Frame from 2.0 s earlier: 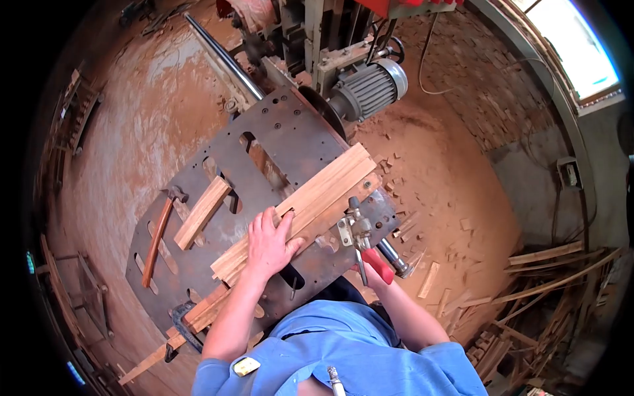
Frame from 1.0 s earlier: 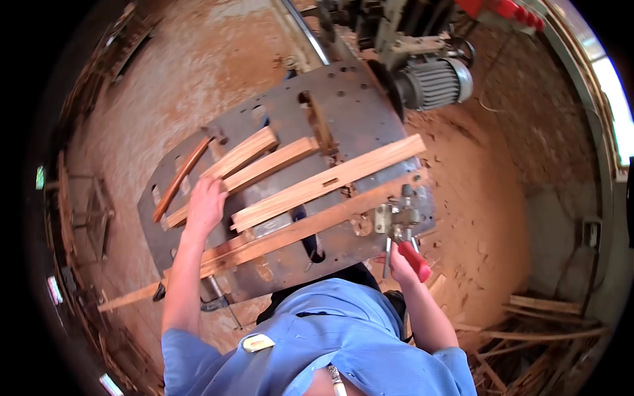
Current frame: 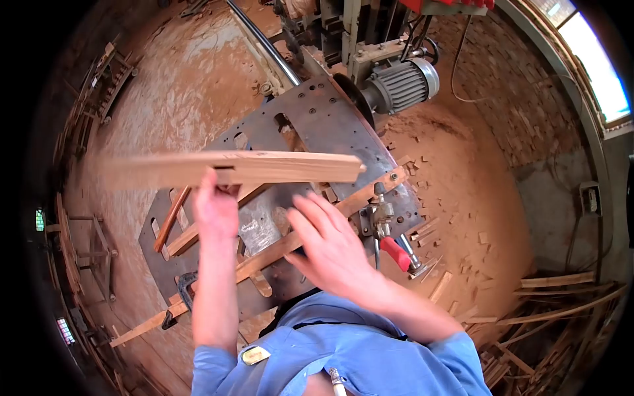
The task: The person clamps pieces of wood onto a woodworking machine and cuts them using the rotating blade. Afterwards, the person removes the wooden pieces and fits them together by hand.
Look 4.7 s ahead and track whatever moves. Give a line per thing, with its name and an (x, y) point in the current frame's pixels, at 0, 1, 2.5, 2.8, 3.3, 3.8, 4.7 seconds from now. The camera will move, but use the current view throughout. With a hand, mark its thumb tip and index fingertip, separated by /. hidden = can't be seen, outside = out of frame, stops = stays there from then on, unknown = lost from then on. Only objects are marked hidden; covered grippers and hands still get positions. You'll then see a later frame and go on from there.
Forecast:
wooden rail with mortise slot: (226, 169) (327, 199) (312, 196) (311, 195) (311, 193) (305, 184) (302, 172)
slotted metal sliding table: (277, 198) (277, 198) (276, 187) (275, 186) (274, 182) (271, 176) (267, 158)
left hand: (208, 170)/(209, 159) (301, 216)/(291, 202) (296, 241)/(290, 210) (297, 241)/(290, 211) (298, 241)/(290, 210) (296, 240)/(288, 211) (297, 230)/(286, 201)
right hand: (295, 255)/(293, 214) (303, 214)/(294, 193) (300, 200)/(307, 194) (300, 200)/(307, 193) unknown

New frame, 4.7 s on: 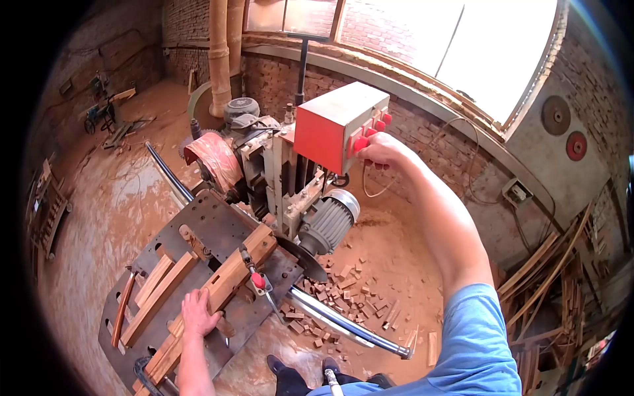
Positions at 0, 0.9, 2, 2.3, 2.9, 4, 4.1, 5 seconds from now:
wooden rail with mortise slot: (222, 281) (215, 275) (206, 267) (200, 265) (197, 263) (179, 241) (178, 240) (157, 210)
slotted metal sliding table: (198, 282) (191, 277) (187, 273) (180, 274) (171, 271) (160, 253) (159, 251) (143, 222)
left hand: (220, 315)/(205, 291) (216, 309)/(201, 286) (205, 298)/(193, 276) (201, 296)/(189, 273) (194, 292)/(184, 269) (174, 267)/(168, 246) (173, 266)/(167, 244) (151, 232)/(147, 214)
right hand: (360, 156)/(366, 159) (390, 123)/(385, 137) (409, 112)/(405, 121) (239, 330)/(233, 306) (213, 261)/(213, 248) (193, 240)/(195, 231) (192, 238)/(193, 229) (167, 209)/(169, 200)

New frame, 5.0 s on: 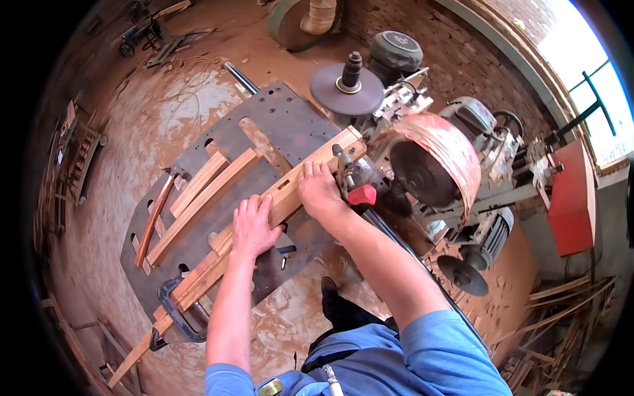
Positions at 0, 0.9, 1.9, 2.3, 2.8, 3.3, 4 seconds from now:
wooden rail with mortise slot: (286, 188) (257, 153) (226, 112) (220, 109) (120, 113) (182, 228) (268, 319)
slotted metal sliding table: (248, 198) (228, 166) (201, 132) (201, 132) (195, 148) (215, 194) (293, 274)
left hand: (279, 228)/(269, 198) (247, 192)/(239, 163) (230, 113)/(229, 112) (231, 99)/(229, 98) (105, 109)/(105, 107) (162, 244)/(169, 239) (263, 343)/(244, 326)
right hand: (306, 187)/(306, 170) (275, 155)/(276, 139) (228, 136)/(230, 112) (224, 134)/(230, 114) (217, 133)/(222, 132) (246, 178)/(254, 172) (329, 296)/(337, 279)

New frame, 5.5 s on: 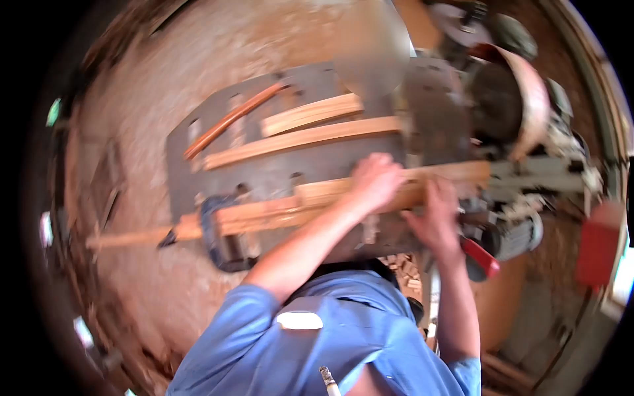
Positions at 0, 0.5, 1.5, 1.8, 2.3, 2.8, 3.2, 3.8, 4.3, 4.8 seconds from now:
wooden rail with mortise slot: (398, 182) (411, 186) (396, 113) (390, 84) (375, 39) (367, 20) (359, 3) outside outside (252, 38)
slotted metal sliding table: (332, 166) (365, 161) (347, 102) (344, 81) (334, 46) (328, 30) (323, 17) (315, 13) (303, 18) (310, 50)
left hand: (400, 181)/(393, 176) (384, 216)/(399, 181) (369, 141)/(382, 106) (365, 109)/(376, 78) (353, 57)/(364, 33) (346, 35)/(357, 14) (343, 15)/outside outside outside (236, 48)/(241, 55)
right hand: (409, 211)/(430, 181) (426, 196)/(438, 176) (413, 123)/(420, 108) (408, 93)/(413, 82) (392, 46)/(398, 38) (382, 27)/(388, 18) (375, 10)/(380, 4) (337, 7)/outside (320, 3)/outside (332, 43)/(347, 33)

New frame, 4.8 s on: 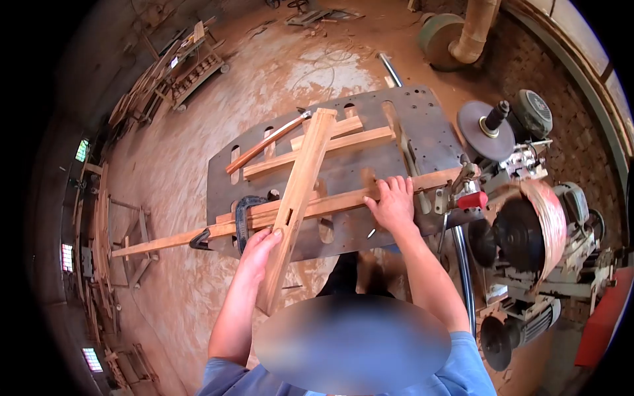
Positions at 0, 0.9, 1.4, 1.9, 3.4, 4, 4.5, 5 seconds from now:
wooden rail with mortise slot: (291, 212) hidden hidden hidden (318, 340) (223, 322) (211, 369) (187, 369)
curved wooden rail with tenons: (319, 148) (319, 148) (319, 148) (319, 148) (319, 148) (316, 233) (335, 219) (223, 250)
slotted metal sliding table: (345, 173) (357, 213) stops
right hand: (368, 199)/(382, 181) outside unknown

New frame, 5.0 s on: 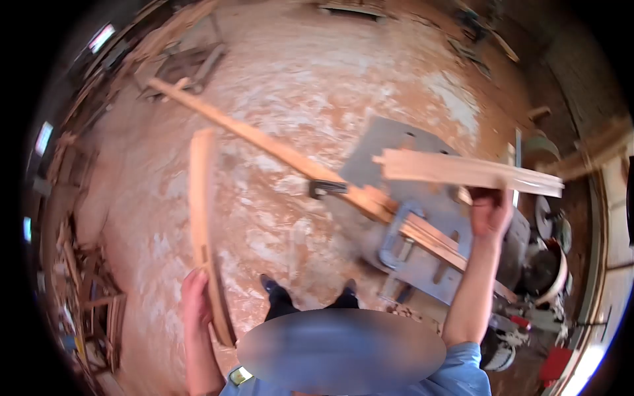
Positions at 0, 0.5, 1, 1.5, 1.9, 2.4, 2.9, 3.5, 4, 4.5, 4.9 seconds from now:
wooden rail with mortise slot: (204, 247) (141, 195) (113, 148) (107, 120) (109, 102) (120, 78) (122, 67) (123, 66) (124, 65) (125, 66) (124, 60)
curved wooden rail with tenons: (471, 172) (181, 154) (124, 135) (114, 110) (118, 95) (128, 74) (128, 64) (130, 63) (131, 63) (132, 64) (137, 64)
left hand: (205, 272)/(211, 268) (144, 222)/(144, 214) (113, 168)/(113, 167) (104, 133)/(105, 134) (106, 114)/(106, 114) (116, 87)/(117, 86) (117, 78)/(118, 74) (118, 77)/(119, 73) (119, 76)/(119, 72) (120, 77)/(121, 73) (125, 59)/(128, 56)
right hand: (510, 184)/(498, 172) (155, 164)/(164, 164) (111, 145)/(115, 142) (103, 118)/(106, 116) (108, 100)/(110, 101) (120, 76)/(122, 76) (120, 66)/(122, 66) unknown

